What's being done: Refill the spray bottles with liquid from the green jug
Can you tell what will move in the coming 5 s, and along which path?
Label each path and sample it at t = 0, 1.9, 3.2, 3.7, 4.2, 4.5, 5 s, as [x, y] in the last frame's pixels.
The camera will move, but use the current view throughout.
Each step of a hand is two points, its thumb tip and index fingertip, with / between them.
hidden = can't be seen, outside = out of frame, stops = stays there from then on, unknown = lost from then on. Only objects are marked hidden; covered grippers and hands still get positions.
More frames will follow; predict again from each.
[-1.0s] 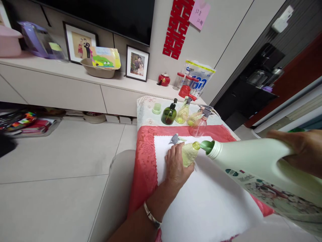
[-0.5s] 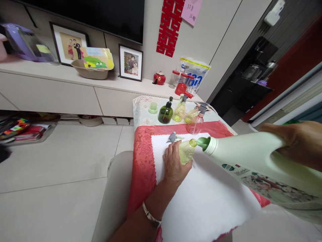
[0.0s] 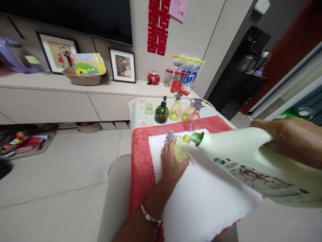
pale green detergent jug: [252, 161] [236, 147] stops
grey spray head with pale green trigger: [170, 136] [170, 136] hidden [166, 127] [160, 117] [153, 95] [171, 86]
left hand: [184, 156]/[177, 139] [163, 141]/[163, 139] unknown
right hand: [266, 136]/[265, 125] [247, 181]/[248, 172] unknown

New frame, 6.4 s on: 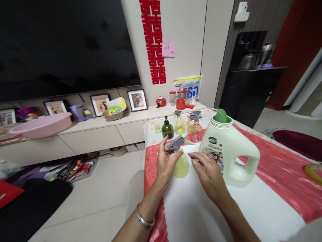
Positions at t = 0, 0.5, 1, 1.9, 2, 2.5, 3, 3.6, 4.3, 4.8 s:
grey spray head with pale green trigger: [176, 143] [178, 142] [180, 145] [181, 147] [181, 147] [181, 148] [180, 148] [177, 149] [178, 146] [179, 145]
left hand: [182, 150]/[168, 136] [180, 150]/[171, 139] [179, 151]/[171, 142] [178, 154]/[174, 150] [177, 153]/[175, 151] [178, 154]/[174, 148] [179, 154]/[178, 150] stops
right hand: [194, 160]/[188, 156] [182, 152]/[178, 146] [183, 154]/[181, 149] [180, 154]/[181, 151] [182, 154]/[181, 151] [182, 154]/[180, 148] [184, 152]/[181, 147] [180, 155]/[181, 150] [179, 156]/[181, 150] [183, 153]/[179, 147]

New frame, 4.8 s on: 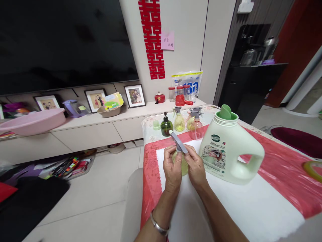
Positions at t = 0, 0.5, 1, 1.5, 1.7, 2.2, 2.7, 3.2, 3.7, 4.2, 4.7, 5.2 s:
yellow ribbed spray bottle: [183, 165] [183, 165] [183, 165] [183, 164] [183, 165] [183, 165] [183, 166] [183, 165] [180, 162] [185, 155] [186, 154] [192, 168]
grey spray head with pale green trigger: [179, 143] [179, 144] [180, 142] [182, 143] [183, 144] [183, 145] [183, 146] [184, 145] [184, 144] [207, 130] [206, 123] [219, 136]
left hand: [180, 152]/[177, 148] [181, 152]/[177, 148] [177, 150]/[176, 148] [181, 151]/[176, 148] [180, 152]/[176, 148] [177, 151]/[175, 149] [177, 151]/[177, 148] [177, 151]/[177, 148] [170, 151]/[176, 150] [171, 151]/[183, 147] [173, 159]/[189, 155] [173, 156]/[203, 174]
right hand: [184, 151]/[179, 145] [181, 154]/[181, 148] [182, 152]/[181, 147] [184, 153]/[181, 146] [183, 152]/[178, 148] [182, 152]/[180, 147] [180, 153]/[179, 147] [180, 153]/[180, 146] [172, 164]/[175, 150] [179, 159]/[186, 141] [185, 162]/[186, 140] [188, 187]/[194, 136]

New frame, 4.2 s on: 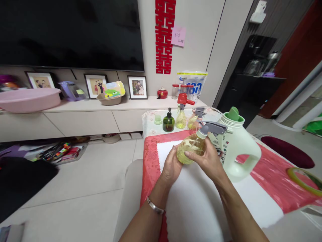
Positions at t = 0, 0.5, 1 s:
yellow ribbed spray bottle: [190, 149] [192, 149] [196, 161]
grey spray head with pale green trigger: [213, 128] [215, 121] [226, 134]
left hand: [176, 145]/[186, 142] [179, 152]/[193, 150] [177, 149]/[204, 168]
right hand: [185, 152]/[192, 137] [193, 155]/[193, 135] [198, 175]/[201, 133]

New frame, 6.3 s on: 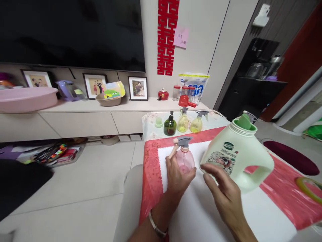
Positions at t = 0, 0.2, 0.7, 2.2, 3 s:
pink spray bottle: [185, 161] [186, 162] [185, 163] [191, 162] [196, 165]
grey spray head with pink trigger: [183, 143] [188, 144] [188, 143] [197, 138] [172, 124]
left hand: [193, 168]/[179, 150] [193, 163]/[181, 149] [193, 165]/[184, 152] [198, 173]/[186, 154] [200, 177]/[191, 156]
right hand: [206, 174]/[203, 167] [189, 155]/[192, 146] [183, 149]/[188, 146] [190, 146]/[191, 139] [171, 128]/[167, 125]

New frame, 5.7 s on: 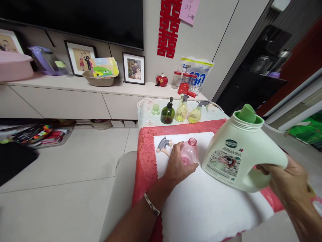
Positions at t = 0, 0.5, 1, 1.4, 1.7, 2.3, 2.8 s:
pale green detergent jug: [241, 152] [260, 175] [264, 176] [261, 171] [260, 170] [260, 168] [261, 166]
right hand: [257, 161]/[262, 161] [289, 170]/[286, 160] [288, 164]/[274, 149] [285, 162]/[265, 145] [285, 158]/[270, 144] [286, 157]/[269, 143] [288, 153]/[268, 141]

